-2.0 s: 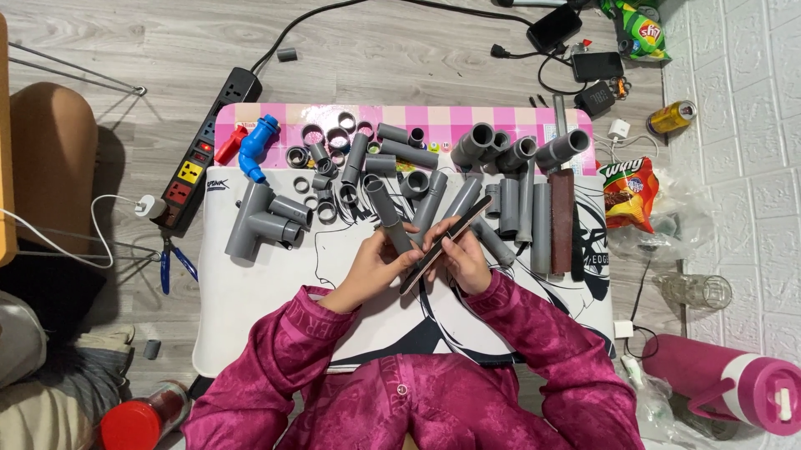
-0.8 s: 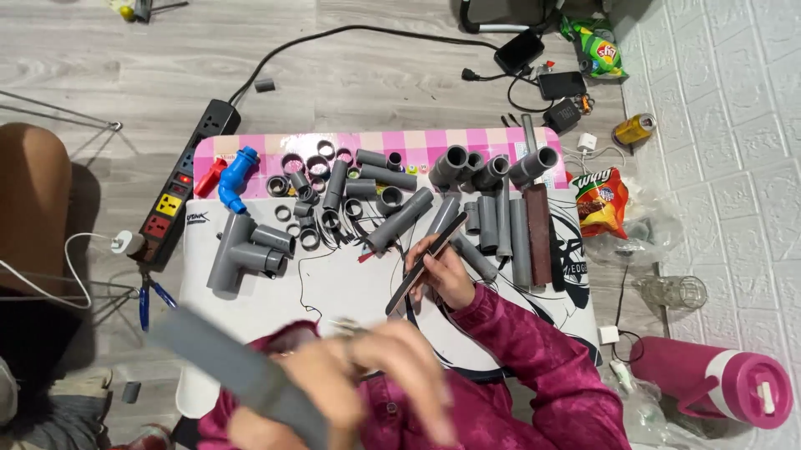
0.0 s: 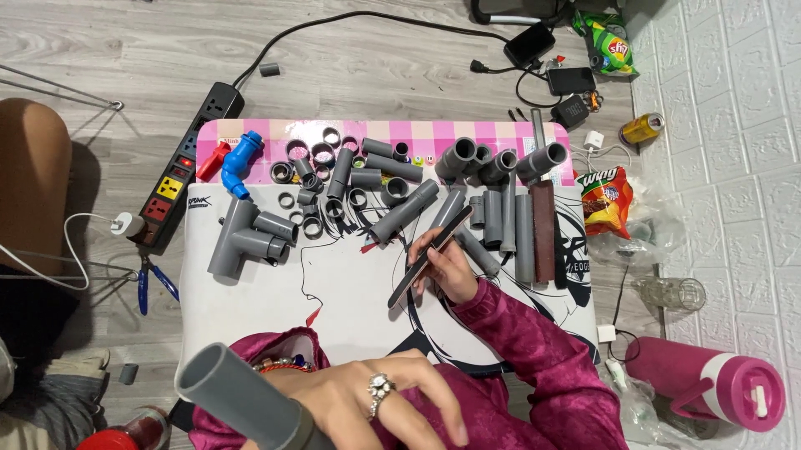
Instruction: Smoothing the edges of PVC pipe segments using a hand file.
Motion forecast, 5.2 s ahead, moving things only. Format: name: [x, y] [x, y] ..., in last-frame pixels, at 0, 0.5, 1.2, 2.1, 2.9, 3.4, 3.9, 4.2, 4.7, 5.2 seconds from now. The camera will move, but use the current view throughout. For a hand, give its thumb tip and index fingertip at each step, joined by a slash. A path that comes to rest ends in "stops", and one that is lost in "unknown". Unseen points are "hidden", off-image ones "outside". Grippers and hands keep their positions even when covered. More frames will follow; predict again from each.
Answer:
grey PVC pipe with middle collar: [285, 426] [278, 428] [281, 423] [292, 416] [400, 192] [388, 224] [387, 225] stops
left hand: outside outside outside outside [412, 229]/[390, 235] [397, 238]/[402, 231] [398, 247]/[397, 220] stops
right hand: [430, 251]/[422, 242] [429, 251]/[422, 241] [429, 251]/[422, 243] [432, 244]/[424, 239] [434, 246]/[427, 239] [438, 249]/[430, 243] [431, 259]/[433, 259] [433, 256]/[433, 257] [439, 251]/[439, 245] [428, 258]/[431, 250]

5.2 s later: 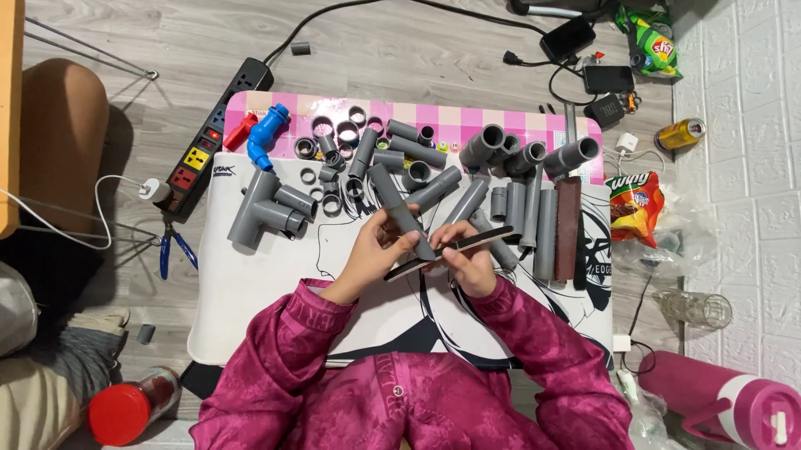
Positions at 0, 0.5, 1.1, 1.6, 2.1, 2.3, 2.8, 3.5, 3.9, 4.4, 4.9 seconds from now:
flat black hand file: [448, 251] [467, 245] [456, 250] [459, 246] [451, 248] [453, 248] [450, 251] [449, 254] [451, 254] [461, 244] [445, 256]
right hand: [443, 250]/[446, 243] [469, 236]/[470, 230] [452, 245]/[456, 241] [455, 242]/[457, 236] [447, 247]/[447, 242] [447, 246]/[448, 240] [443, 249]/[445, 243] [445, 254]/[447, 246] [447, 252]/[449, 245] [460, 238]/[464, 229] [441, 252]/[445, 243]

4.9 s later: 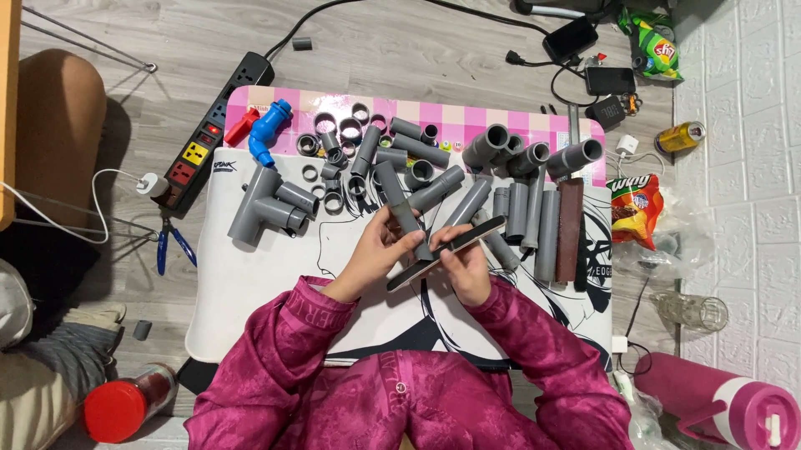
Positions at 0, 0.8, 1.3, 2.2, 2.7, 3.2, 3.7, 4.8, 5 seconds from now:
grey PVC pipe with middle collar: [402, 210] [410, 212] [305, 46] [296, 50] [296, 67] [308, 67] [310, 67] [289, 59] [311, 55]
left hand: [420, 235]/[412, 211] [408, 244]/[402, 181] [295, 94]/[287, 31] [275, 101]/[322, 94] [303, 105]/[321, 128] [336, 129]/[333, 138] [343, 130]/[336, 137] [331, 128]/[325, 136] [335, 121]/[327, 143]
right hand: [442, 249]/[446, 240] [454, 236]/[454, 229] [447, 242]/[447, 229] stops

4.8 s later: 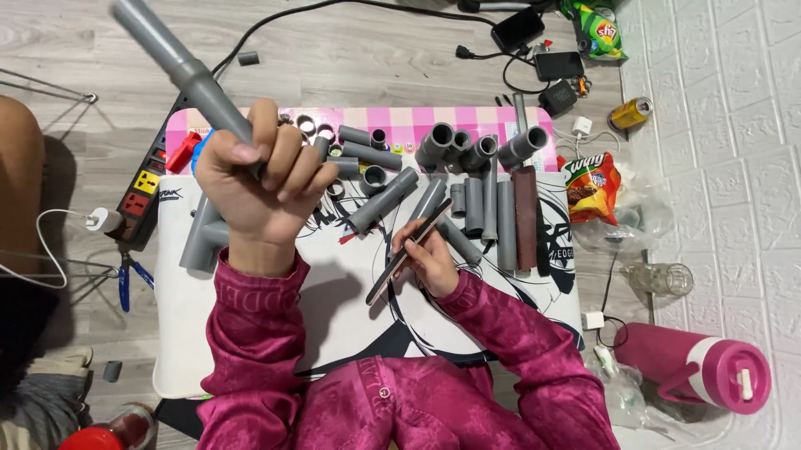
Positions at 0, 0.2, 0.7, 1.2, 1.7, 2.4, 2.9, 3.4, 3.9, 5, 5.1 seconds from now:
grey PVC pipe with middle collar: [192, 79] [217, 71] [214, 82] [198, 77] [205, 78] [399, 132] [428, 220] [388, 214] [370, 203] [358, 217] [357, 218]
flat black hand file: [409, 251] [408, 250] [407, 248] [408, 249] [409, 248] [410, 248] [400, 258] [411, 246] [420, 238] [415, 243] [422, 240]
left hand: [253, 147]/[248, 156] [257, 138]/[252, 162] [213, 129]/[243, 177] [224, 159]/[240, 187] [225, 176]/[248, 183] [411, 190]/[368, 216] [394, 242]/[403, 207] [371, 228]/[391, 233] [377, 228]/[390, 212] [385, 242]/[381, 201] [384, 242]/[381, 203]
right hand: [406, 244]/[404, 234] [406, 243]/[403, 232] [406, 242]/[403, 230] [406, 241]/[403, 229] [410, 236]/[407, 227] [412, 238]/[408, 228] [409, 242]/[403, 226] [408, 240]/[409, 229] [423, 225]/[422, 217] [415, 235]/[419, 220] [422, 228]/[427, 215]

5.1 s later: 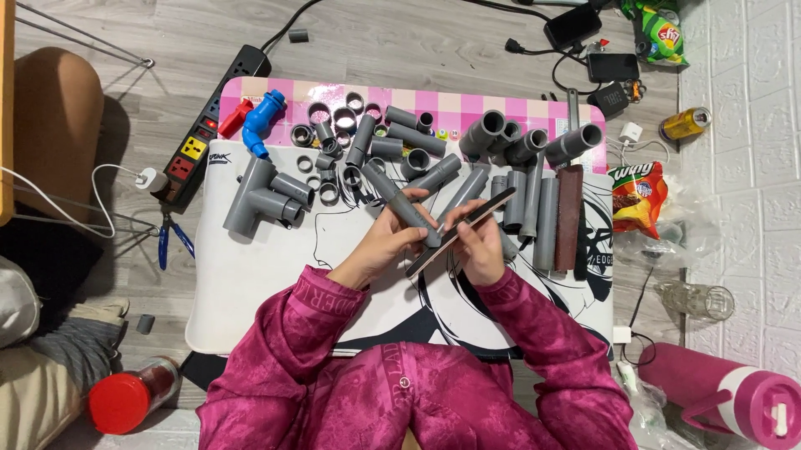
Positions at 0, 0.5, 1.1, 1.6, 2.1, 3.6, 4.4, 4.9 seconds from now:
flat black hand file: [461, 233] [468, 226] [471, 225] [456, 237] [461, 230] [469, 230] [472, 229] [480, 223]
right hand: [463, 221]/[468, 209] [474, 213]/[478, 201] [476, 214]/[481, 202] [458, 229]/[460, 212] [467, 220]/[469, 206] [463, 227]/[470, 208] [466, 229]/[476, 212] [479, 222]/[488, 208]

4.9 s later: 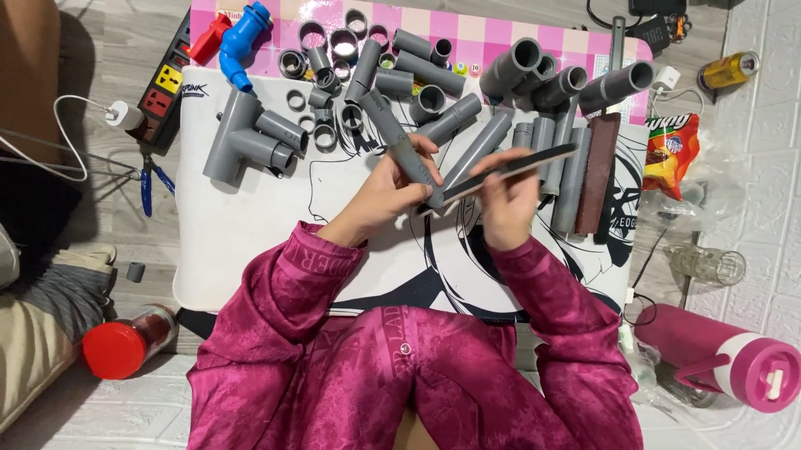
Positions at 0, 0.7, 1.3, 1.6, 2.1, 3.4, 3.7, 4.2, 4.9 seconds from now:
grey PVC pipe with middle collar: [402, 146] [416, 146] [424, 136] [418, 135] [418, 136] [425, 136] [422, 137] [386, 115] [370, 107]
flat black hand file: [497, 177] [506, 175] [510, 172] [490, 181] [510, 173] [488, 183] [509, 176] [395, 251] [375, 273]
left hand: [427, 189]/[433, 146] [445, 184]/[429, 116] [441, 179]/[429, 122] [436, 175]/[422, 122] [439, 176]/[425, 126] [443, 176]/[426, 128] [443, 177]/[426, 128] [405, 137]/[394, 107] [383, 124]/[384, 104]
right hand: [497, 176]/[507, 159] [513, 164]/[518, 144] [521, 166]/[524, 144] [497, 175]/[501, 151] [518, 167]/[521, 146] [496, 175]/[498, 154] [519, 169]/[520, 149] [389, 272]/[374, 235] [385, 285]/[359, 252]

